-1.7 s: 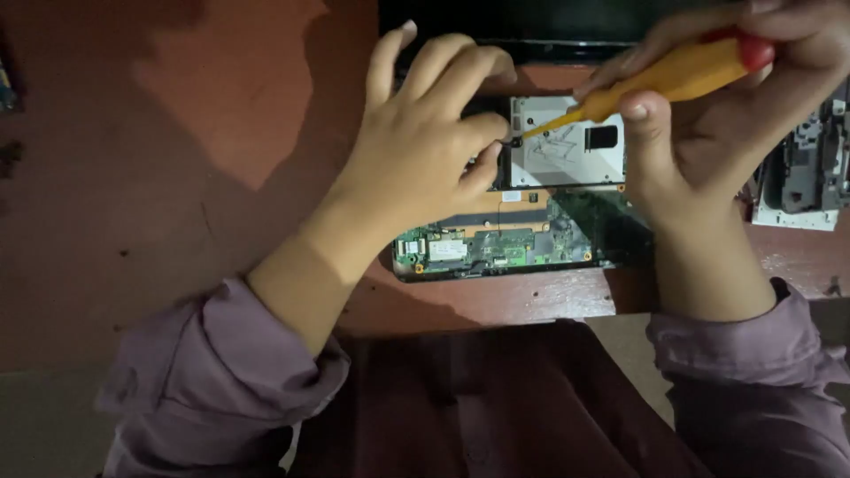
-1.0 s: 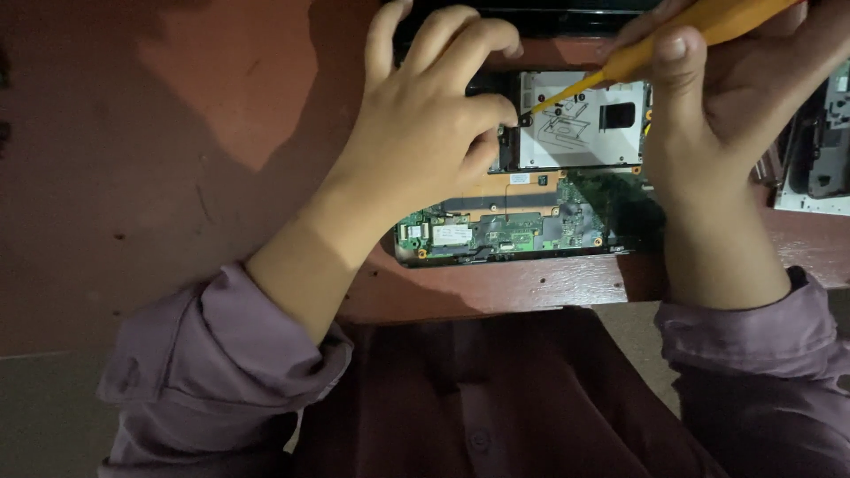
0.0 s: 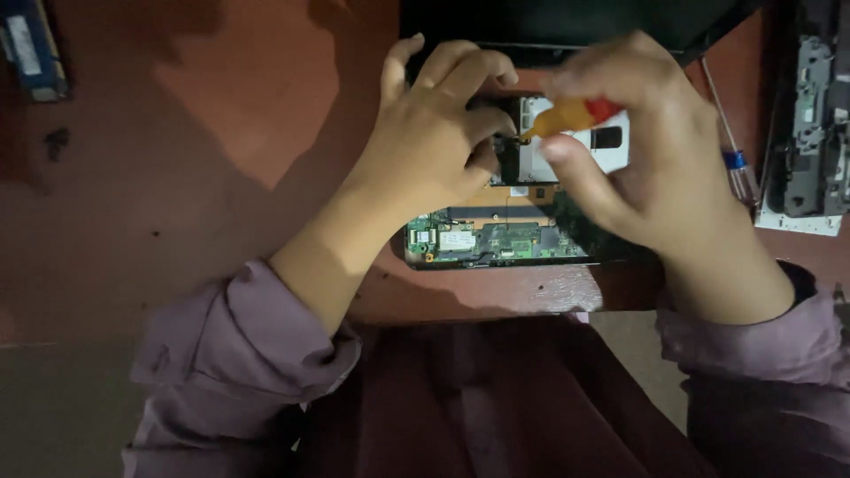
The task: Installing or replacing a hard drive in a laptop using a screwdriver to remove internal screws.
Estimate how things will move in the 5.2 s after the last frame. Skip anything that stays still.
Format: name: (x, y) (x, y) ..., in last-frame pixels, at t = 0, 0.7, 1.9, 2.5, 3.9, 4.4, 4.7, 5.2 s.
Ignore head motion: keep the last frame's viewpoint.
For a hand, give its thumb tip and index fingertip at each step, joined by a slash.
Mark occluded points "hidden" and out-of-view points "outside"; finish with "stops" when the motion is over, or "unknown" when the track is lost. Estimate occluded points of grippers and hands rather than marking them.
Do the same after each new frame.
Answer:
yellow screwdriver with red cap: (564, 117) (600, 75) (600, 82) (595, 90) (601, 122) (596, 119) (580, 127) (613, 119)
left hand: (485, 143)/(495, 135) (475, 131)/(493, 105) unknown
right hand: (550, 141)/(569, 83) (617, 73)/(607, 8) (603, 87)/(588, 56) (614, 97)/(576, 39) (649, 143)/(609, 93) (649, 119)/(581, 120) (589, 175)/(590, 143) (602, 143)/(583, 101)

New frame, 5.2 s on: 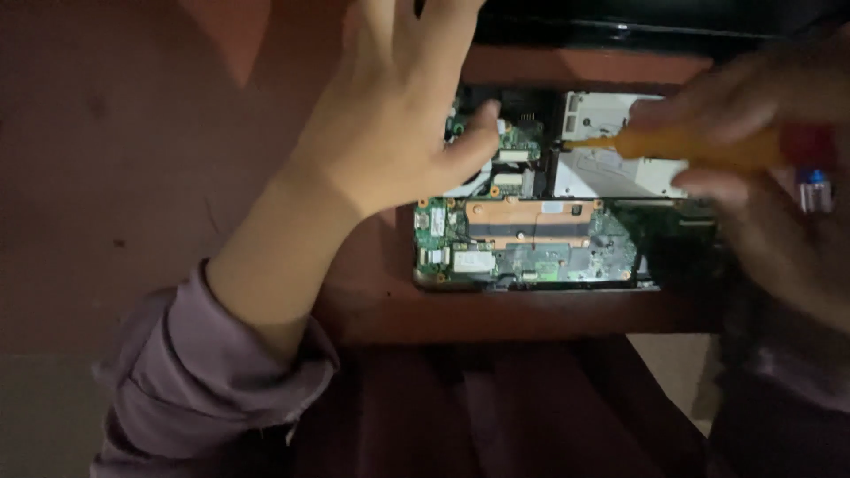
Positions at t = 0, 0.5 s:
yellow screwdriver with red cap: (691, 143) (736, 160)
left hand: (484, 93)/outside (506, 86)/outside
right hand: (671, 172)/(653, 112) (650, 170)/(776, 111)

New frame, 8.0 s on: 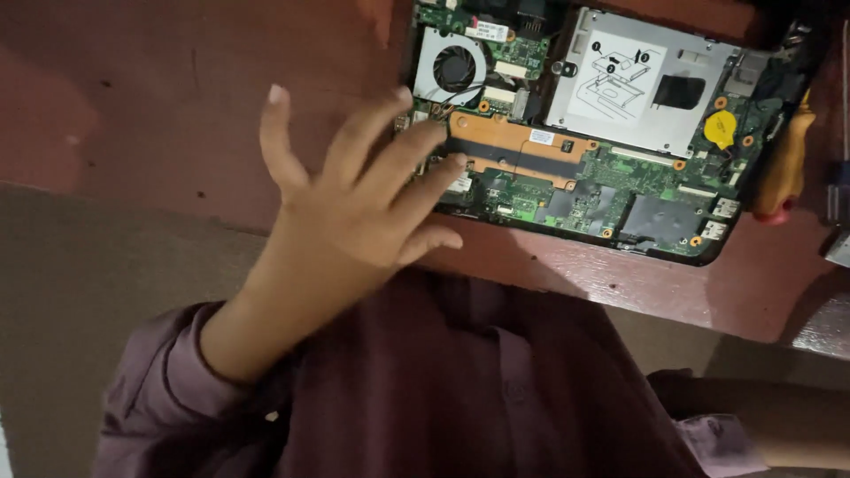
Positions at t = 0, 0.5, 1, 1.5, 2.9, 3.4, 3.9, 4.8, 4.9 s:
black laptop palm rest cover: hidden hidden (607, 177) (564, 173) (564, 163) (568, 161) (568, 162) (574, 152) (575, 153)
left hand: (477, 241)/(449, 160) (469, 252)/(448, 146) (449, 290)/(430, 147) (427, 239)/(395, 164) (429, 240)/(418, 117) (431, 233)/(418, 115) (431, 233)/(418, 118) (440, 230)/(421, 107) (441, 228)/(421, 105)

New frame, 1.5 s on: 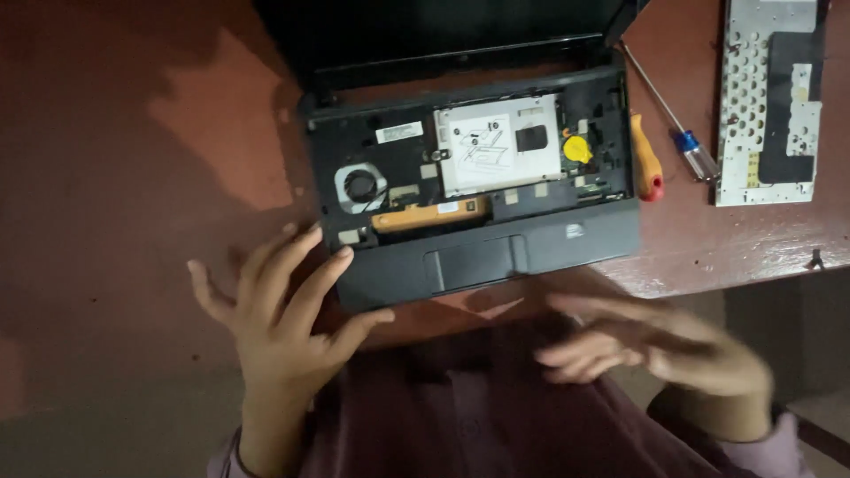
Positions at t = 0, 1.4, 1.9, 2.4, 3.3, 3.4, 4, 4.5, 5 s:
black laptop palm rest cover: (478, 212) (476, 204) (478, 202) (478, 203) (477, 195) (478, 196) (479, 195) (479, 195) (492, 195)
left hand: (393, 306)/(345, 257) (396, 305)/(349, 215) (395, 299)/(349, 214) (396, 299)/(349, 215) (401, 294)/(348, 207) (400, 293)/(347, 206) (401, 286)/(353, 206) (421, 294)/(356, 184) (454, 278)/(448, 103)
right hand: (646, 347)/(562, 292) (634, 84)/(626, 61) (638, 76)/(610, 64) (596, 81)/(595, 72) (548, 82)/(526, 78) (541, 86)/(523, 77) (551, 77)/(523, 85) (554, 157)/(531, 74) (559, 265)/(508, 101)

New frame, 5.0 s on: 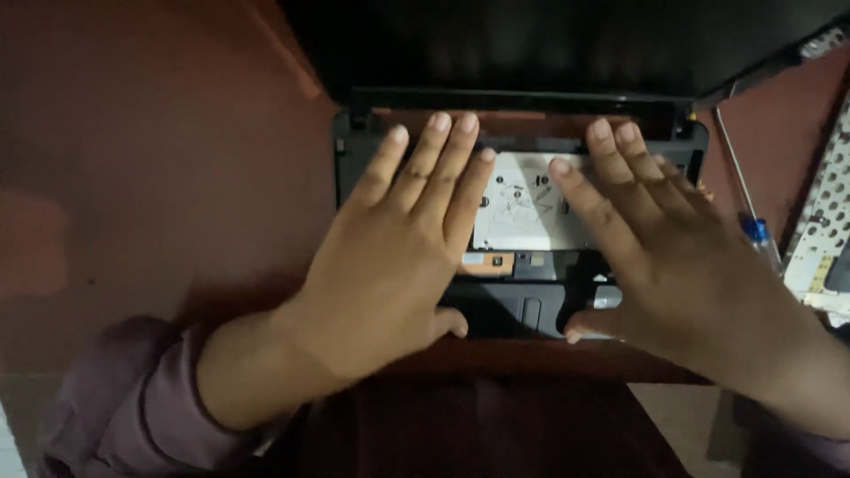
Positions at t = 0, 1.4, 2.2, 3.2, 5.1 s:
black laptop palm rest cover: (518, 255) (506, 276) (511, 262) (563, 338) (849, 209)
small black laptop: (518, 199) (518, 199) (515, 200) (557, 282) (845, 179)
left hand: (460, 327)/(490, 152) (352, 341)/(347, 165) (376, 359)/(387, 296) (397, 401)/(395, 358) unknown
right hand: (574, 334)/(560, 165) (646, 335)/(709, 155) (622, 354)/(644, 292) (738, 395)/(769, 349) outside

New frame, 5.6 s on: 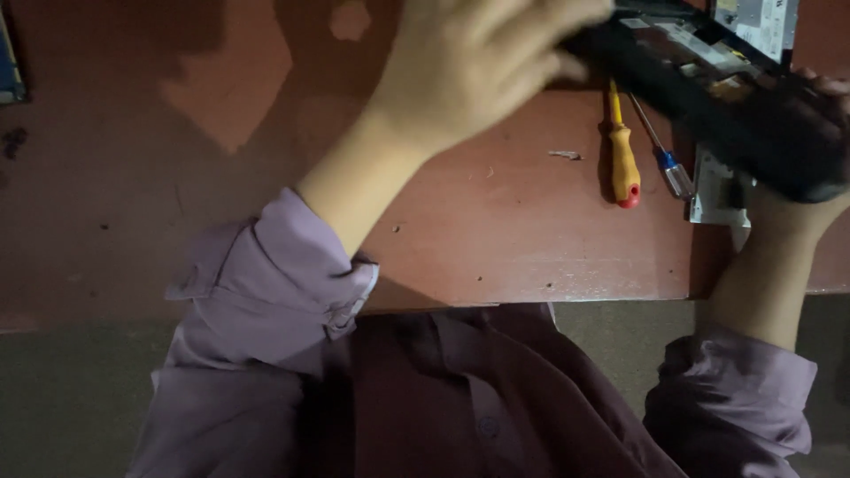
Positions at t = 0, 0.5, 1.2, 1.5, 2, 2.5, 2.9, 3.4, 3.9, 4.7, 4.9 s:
black laptop palm rest cover: (724, 93) (721, 108) (711, 110) (662, 100) (587, 108) (631, 126) (521, 25) (502, 32) (532, 45) (536, 56) (537, 57)
small black laptop: (717, 77) (707, 85) (697, 81) (649, 74) (581, 80) (616, 64) outside (520, 8) (545, 18) (550, 30) (550, 33)
right hand: (802, 120)/(811, 95) (749, 101)/(803, 68) (726, 113)/(789, 79) (788, 128)/(806, 105) (711, 167)/(738, 142) (633, 183)/(689, 146) (658, 83)/(703, 13) (678, 61)/(692, 35) (679, 87)/(678, 68) (672, 93)/(670, 105) (667, 120)/(663, 118)

